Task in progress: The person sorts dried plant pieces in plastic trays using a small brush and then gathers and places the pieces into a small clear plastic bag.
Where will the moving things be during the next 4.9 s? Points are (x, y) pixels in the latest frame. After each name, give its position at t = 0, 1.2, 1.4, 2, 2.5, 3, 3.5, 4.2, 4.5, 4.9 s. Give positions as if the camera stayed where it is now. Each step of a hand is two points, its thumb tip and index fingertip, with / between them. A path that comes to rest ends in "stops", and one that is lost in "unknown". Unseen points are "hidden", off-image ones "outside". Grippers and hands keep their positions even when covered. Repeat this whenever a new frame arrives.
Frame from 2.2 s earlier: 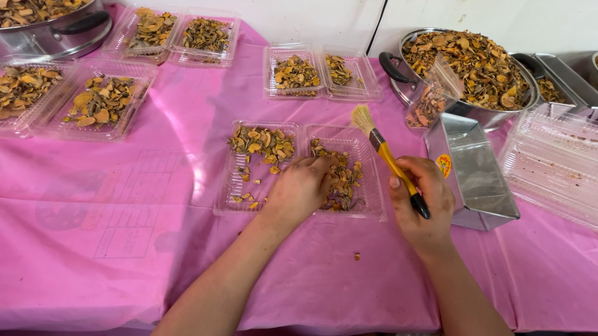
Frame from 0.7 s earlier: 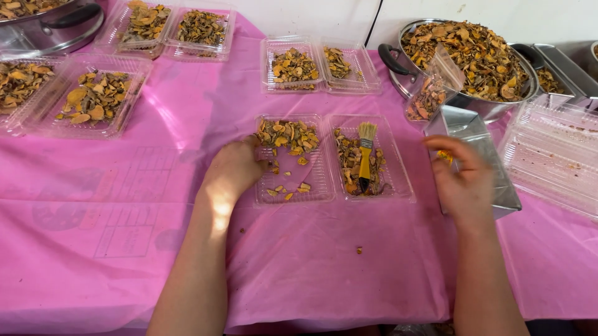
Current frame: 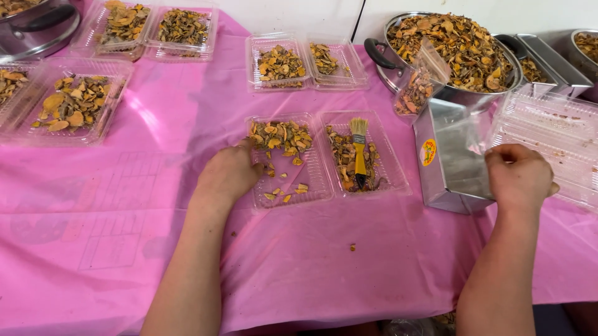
small clear plastic zip bag: (475, 135) (537, 125) (492, 118) (467, 145) (467, 144) (535, 97) (314, 110) (250, 170) (255, 151) (320, 104)
left hand: (260, 168)/(250, 151) (260, 167)/(254, 149) (260, 168)/(254, 149) (261, 169)/(254, 157) (262, 169)/(252, 161) (261, 168)/(251, 158) (307, 146)/(279, 101) (206, 138)/(282, 94) (258, 144)/(300, 83) (329, 165)/(368, 65)
right hand: (494, 152)/(490, 153) (586, 142)/(586, 140) (537, 142)/(538, 129) (469, 162)/(484, 156) (464, 166)/(478, 162) (550, 137)/(540, 129) (372, 156)/(367, 135) (269, 117)/(260, 79) (279, 117)/(283, 101) (358, 115)/(363, 107)

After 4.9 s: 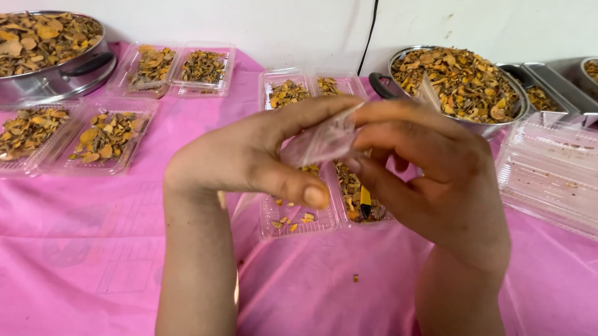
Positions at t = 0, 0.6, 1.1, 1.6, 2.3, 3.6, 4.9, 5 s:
small clear plastic zip bag: (313, 145) (373, 147) (385, 164) (368, 167) (260, 78) (245, 154) (275, 176) (276, 172)
bunch of dried orange-brown plant pieces: (306, 172) (306, 172) (306, 172) (306, 172) (306, 172) (280, 167) (324, 145) (323, 145)
left hand: (319, 202)/(359, 108) (327, 213)/(364, 136) (325, 214)/(356, 139) (363, 231)/(372, 127) (294, 114)/(259, 47) (265, 154)/(235, 128) (304, 197)/(292, 151) (302, 193)/(289, 147)
right hand: (347, 155)/(352, 148) (393, 163)/(379, 152) (427, 193)/(398, 168) (385, 224)/(341, 185) (335, 115)/(347, 83) (270, 167)/(281, 158) (332, 123)/(324, 126) (333, 124)/(324, 127)

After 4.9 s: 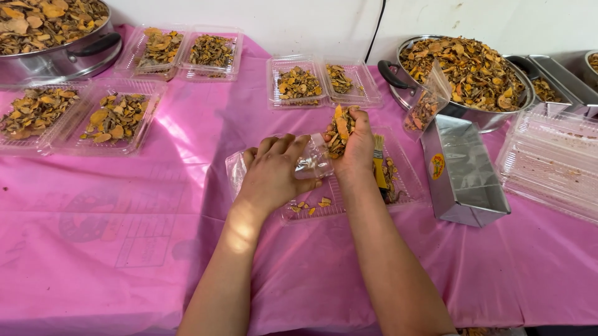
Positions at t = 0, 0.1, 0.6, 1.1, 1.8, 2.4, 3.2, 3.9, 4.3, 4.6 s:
small clear plastic zip bag: (290, 162) (290, 158) (292, 156) (295, 153) (302, 151) (303, 153) (303, 155) (306, 156) (302, 154) (297, 152)
bunch of dried orange-brown plant pieces: (339, 132) (339, 132) (334, 134) (330, 135) (322, 142) (319, 147) (318, 153) (322, 154) (316, 151) (309, 149)
left hand: (319, 183)/(306, 138) (317, 180)/(304, 134) (318, 177)/(303, 132) (321, 175)/(301, 127) (320, 175)/(305, 130) (321, 179)/(307, 132) (321, 180)/(308, 134) (323, 180)/(314, 135) (320, 176)/(304, 129) (318, 172)/(298, 126)
right hand: (348, 110)/(338, 114) (349, 111)/(339, 115) (344, 115)/(336, 117) (336, 115)/(328, 110) (336, 115)/(330, 111) (327, 113)/(324, 111) (324, 126)/(326, 109) (332, 121)/(331, 109) (330, 111)/(320, 110) (339, 103)/(313, 99)

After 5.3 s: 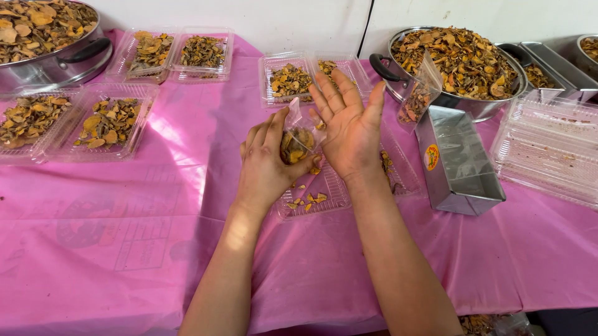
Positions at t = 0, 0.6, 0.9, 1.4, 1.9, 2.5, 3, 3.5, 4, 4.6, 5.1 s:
small clear plastic zip bag: (294, 142) (277, 136) (262, 130) (228, 123) (242, 157) (256, 166) (258, 168) (259, 166) (258, 164) (254, 165) (252, 164)
bunch of dried orange-brown plant pieces: (295, 145) (277, 137) (262, 132) (230, 126) (242, 161) (255, 167) (257, 170) (258, 167) (257, 166) (253, 167) (252, 166)
left hand: (317, 164)/(285, 108) (303, 148)/(255, 97) (292, 139)/(236, 93) (263, 126)/(195, 96) (246, 116)/(225, 110) (251, 114)/(257, 127) (253, 116)/(257, 128) (248, 117)/(269, 131) (250, 117)/(268, 131) (245, 117)/(259, 132) (253, 114)/(272, 134)
right hand: (386, 86)/(334, 70) (312, 102)/(301, 98) (336, 95)/(318, 92) (287, 158)/(283, 140) (288, 171)/(291, 170) (307, 172)/(298, 171) (309, 159)/(297, 154) (333, 148)/(319, 143) (314, 175)/(304, 171) (291, 206)/(286, 168) (290, 182)/(298, 176)

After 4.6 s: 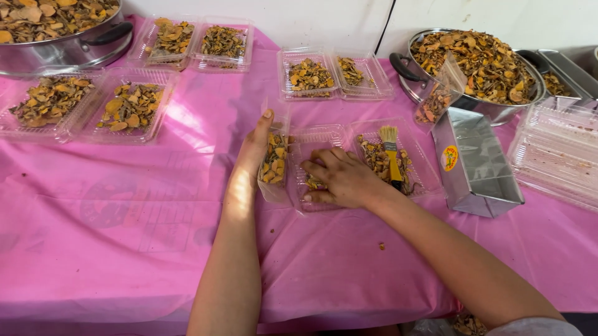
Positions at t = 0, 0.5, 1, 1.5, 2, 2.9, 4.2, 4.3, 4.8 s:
small clear plastic zip bag: (274, 157) (276, 156) (282, 120) (318, 125) (312, 122) (293, 135) (287, 158) (290, 167) (293, 168)
bunch of dried orange-brown plant pieces: (273, 159) (276, 157) (275, 124) (291, 130) (305, 136) hidden (282, 174) (286, 179) (288, 179)
left hand: (270, 108)/(278, 125) (284, 105)/(295, 127) (309, 129)/(270, 83) (329, 154)/(310, 96) (328, 148)/(303, 94) (311, 139)/(286, 88) (323, 144)/(300, 127) (324, 151)/(310, 133) (328, 148)/(312, 137)
right hand: (306, 200)/(303, 162) (306, 176)/(314, 171) (317, 163)/(326, 160) (325, 81)/(331, 95) (320, 87)/(322, 92) (284, 120)/(284, 116) (337, 163)/(324, 153) (335, 167)/(323, 160) (354, 188)/(338, 177)

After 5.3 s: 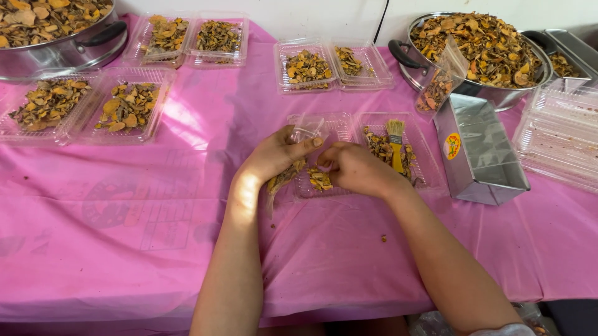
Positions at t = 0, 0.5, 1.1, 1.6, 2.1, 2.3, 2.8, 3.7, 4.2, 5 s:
small clear plastic zip bag: (290, 163) (290, 163) (287, 130) (300, 132) (296, 136) (287, 149) (288, 161) (284, 163) stops
bunch of dried orange-brown plant pieces: (285, 175) (286, 175) (281, 130) (297, 133) (292, 141) (287, 162) (288, 163) (283, 166) stops
left hand: (322, 141)/(306, 133) (324, 141)/(307, 135) (320, 136)/(284, 90) (316, 154)/(299, 95) (333, 148)/(302, 88) (313, 140)/(297, 103) (311, 127)/(303, 138) (305, 118)/(295, 133) stops
right hand: (331, 175)/(321, 168) (318, 191)/(304, 179) (319, 185)/(312, 180) (327, 111)/(317, 93) (323, 98)/(296, 92) (333, 99)/(313, 84) (301, 185)/(305, 173) (322, 185)/(311, 176) (313, 198)/(305, 189) (322, 193)/(319, 193)

